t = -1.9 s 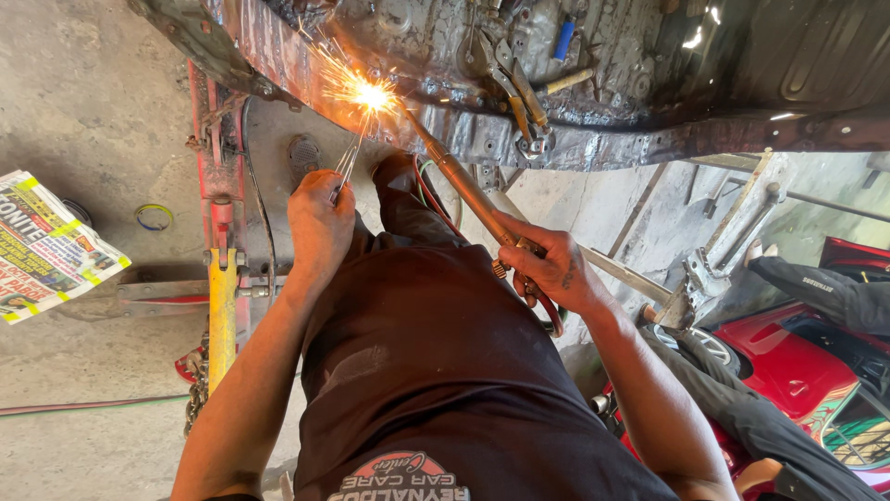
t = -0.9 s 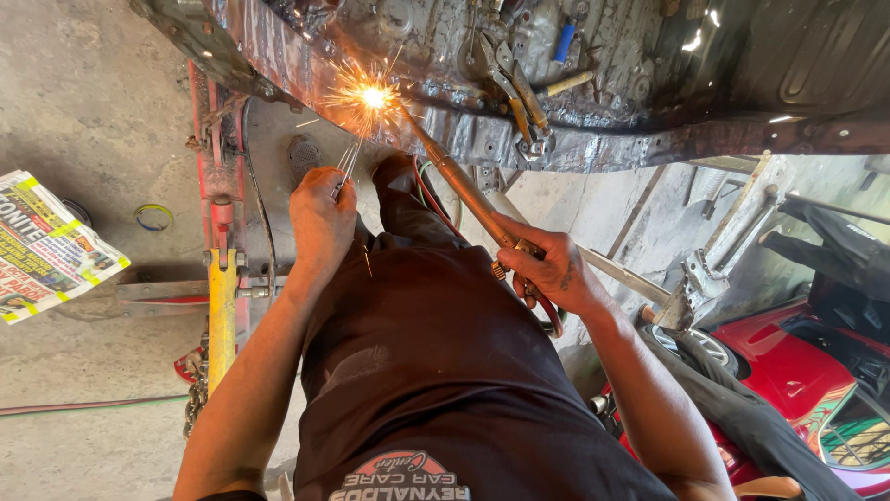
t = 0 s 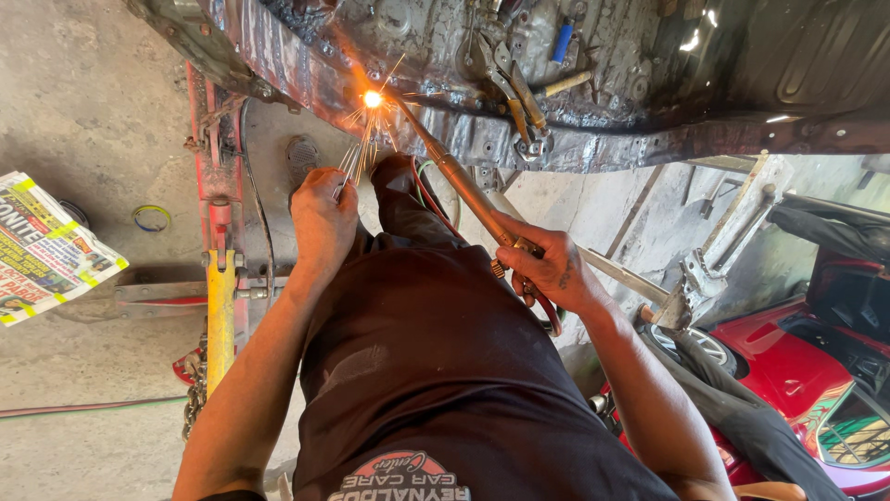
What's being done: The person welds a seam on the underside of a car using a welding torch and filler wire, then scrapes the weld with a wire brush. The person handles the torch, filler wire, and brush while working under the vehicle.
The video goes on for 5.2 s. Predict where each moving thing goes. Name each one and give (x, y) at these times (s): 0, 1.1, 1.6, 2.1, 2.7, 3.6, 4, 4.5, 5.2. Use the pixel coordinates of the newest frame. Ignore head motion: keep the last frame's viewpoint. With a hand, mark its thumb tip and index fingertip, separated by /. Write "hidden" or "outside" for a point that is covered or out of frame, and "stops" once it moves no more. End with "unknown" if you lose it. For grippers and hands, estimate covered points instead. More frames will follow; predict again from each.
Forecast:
brass welding torch: (462, 186) (461, 187) (461, 186) (461, 190) (380, 232) (369, 279) (375, 301) (377, 298) (372, 307)
bent filler wire: (348, 167) (345, 167) (343, 200) (336, 217) (280, 265) (413, 306) (422, 318) (420, 319) (412, 324)
yellow-handled hammer: (569, 82) (569, 82) (569, 82) (569, 82) (569, 82) (569, 82) (552, 80) (553, 79) (613, 30)
left hand: (348, 183)/(346, 179) (345, 185)/(346, 179) (340, 217)/(341, 214) (333, 232)/(330, 234) (275, 242)/(295, 246) (362, 283)/(384, 267) (378, 302)/(399, 284) (377, 302)/(396, 283) (371, 309)/(391, 291)
right hand: (501, 251)/(493, 214) (500, 252)/(491, 214) (499, 251)/(491, 213) (498, 254)/(491, 216) (464, 299)/(441, 240) (553, 65)/(556, 48) (540, 59)/(571, 68) (549, 53)/(556, 69) (603, 14)/(610, 15)

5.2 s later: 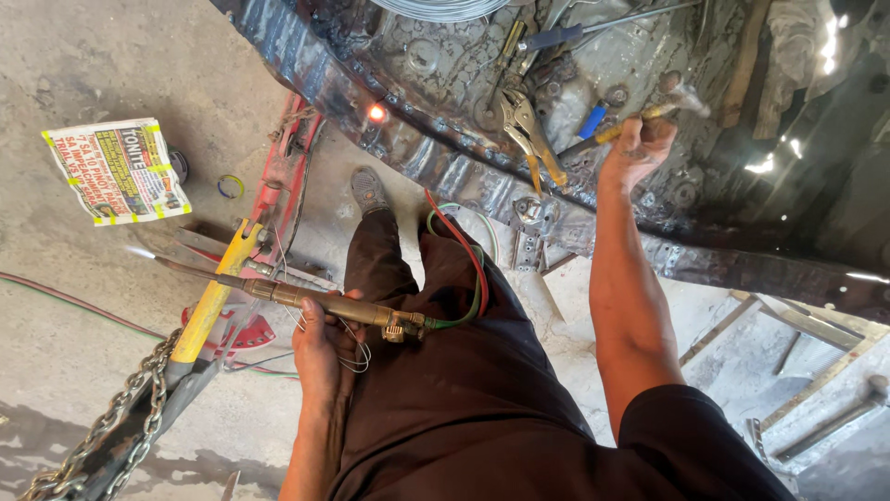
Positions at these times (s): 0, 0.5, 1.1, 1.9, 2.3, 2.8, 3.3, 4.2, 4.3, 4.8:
brass welding torch: (306, 299) (303, 295) (225, 265) (211, 233) (258, 267) (283, 295) (288, 283) (339, 249) (345, 245) (281, 226)
bent filler wire: (338, 334) (331, 331) (241, 303) (231, 278) (283, 311) (316, 332) (330, 324) (355, 294) (357, 291) (276, 253)
yellow-handled hammer: (637, 121) (463, 141) (399, 136) (482, 246) (550, 164) (548, 142) (610, 118) (598, 117) stops
left hand: (301, 300)/(335, 295) (296, 297)/(328, 292) (212, 264)/(254, 267) (203, 230)/(247, 240) (246, 265)/(281, 263) (275, 293)/(312, 284) (284, 281)/(325, 274) (328, 245)/(360, 248) (336, 240)/(366, 246) (266, 214)/(297, 223)
right hand: (641, 110)/(651, 113) (462, 151)/(468, 117) (404, 158)/(404, 113) (472, 271)/(490, 246) (549, 185)/(558, 145) (528, 163)/(556, 109) (541, 119)/(548, 78) (397, 317)/(386, 261) (396, 316)/(388, 265) (328, 306)/(330, 242)

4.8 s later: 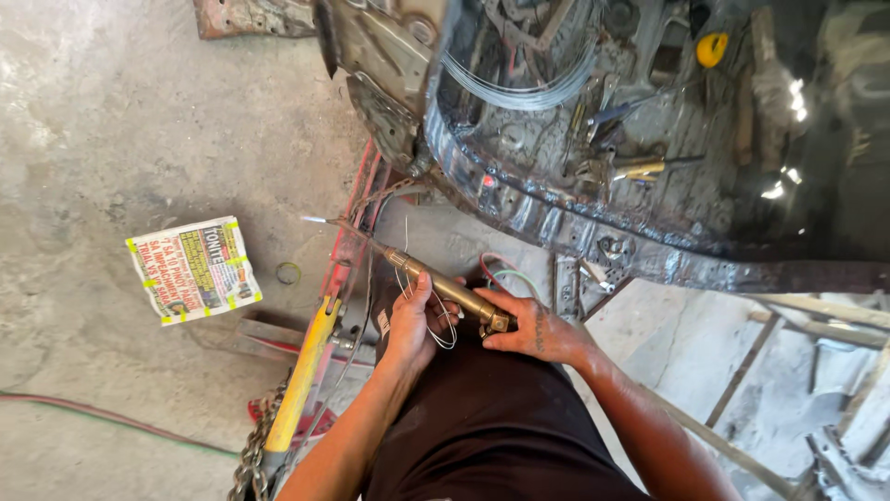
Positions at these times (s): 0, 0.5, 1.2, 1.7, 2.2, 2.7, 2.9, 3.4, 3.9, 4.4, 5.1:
brass welding torch: (434, 281) (437, 273) (448, 280) (445, 286) (449, 296) (447, 300) (450, 299) (488, 311) (516, 319) (595, 311) (671, 334)
bent filler wire: (428, 306) (434, 297) (443, 306) (435, 312) (432, 316) (433, 328) (436, 331) (472, 342) (488, 354) (551, 318) (638, 336)
left hand: (420, 273)/(443, 278) (429, 263)/(454, 272) (442, 273)/(461, 278) (435, 281)/(448, 285) (438, 289)/(447, 294) (439, 297)/(446, 302) (442, 298)/(448, 302) (481, 313)/(487, 319) (500, 305)/(505, 317) (580, 280)/(569, 300) (664, 303)/(646, 318)
right hand: (488, 346)/(476, 290) (477, 348)/(478, 284) (479, 346)/(488, 305) (477, 353)/(482, 316) (479, 349)/(495, 322) (477, 361)/(491, 335) (482, 360)/(495, 339) (524, 382)/(529, 351) (537, 389)/(540, 357) (604, 389)/(601, 371) (666, 402)/(669, 390)

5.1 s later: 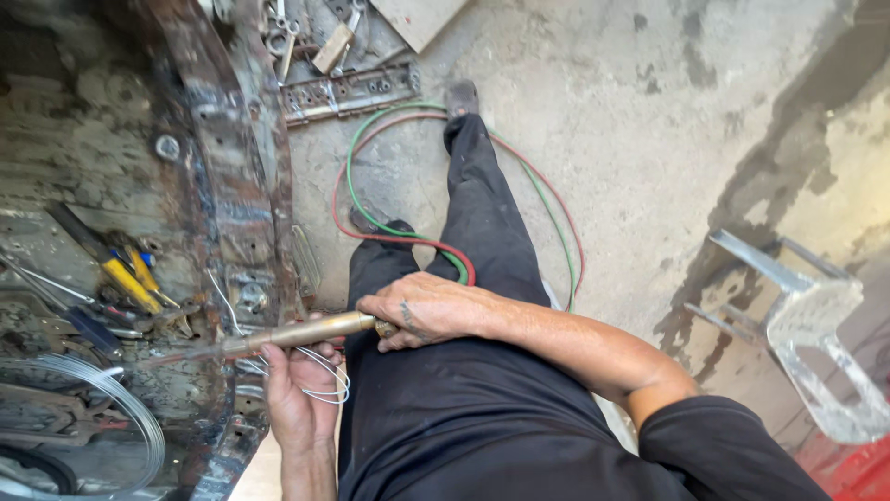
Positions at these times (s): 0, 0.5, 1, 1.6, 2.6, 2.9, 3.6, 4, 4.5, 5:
brass welding torch: (299, 334) (369, 253) (388, 236) (395, 209) (473, 123) (463, 133) (380, 159) (345, 170) (330, 213) (330, 164)
bent filler wire: (313, 373) (388, 302) (408, 285) (404, 264) (372, 261) (368, 282) (391, 269) (406, 241) (400, 261) (445, 223)
left hand: (262, 347)/(299, 321) (334, 273)/(365, 253) (352, 254)/(382, 235) (357, 229)/(389, 215) (398, 263)/(398, 267) (397, 282)/(395, 286) (413, 249)/(407, 250) (444, 246)/(432, 240) (440, 259)/(429, 254) (464, 213)/(438, 209)
right hand: (384, 353)/(376, 321) (473, 262)/(448, 235) (509, 225)/(437, 214) (507, 229)/(436, 180) (546, 187)/(513, 128) (540, 194)/(503, 133) (487, 204)/(425, 144) (460, 235)/(410, 164) (447, 265)/(401, 200) (455, 189)/(422, 173)

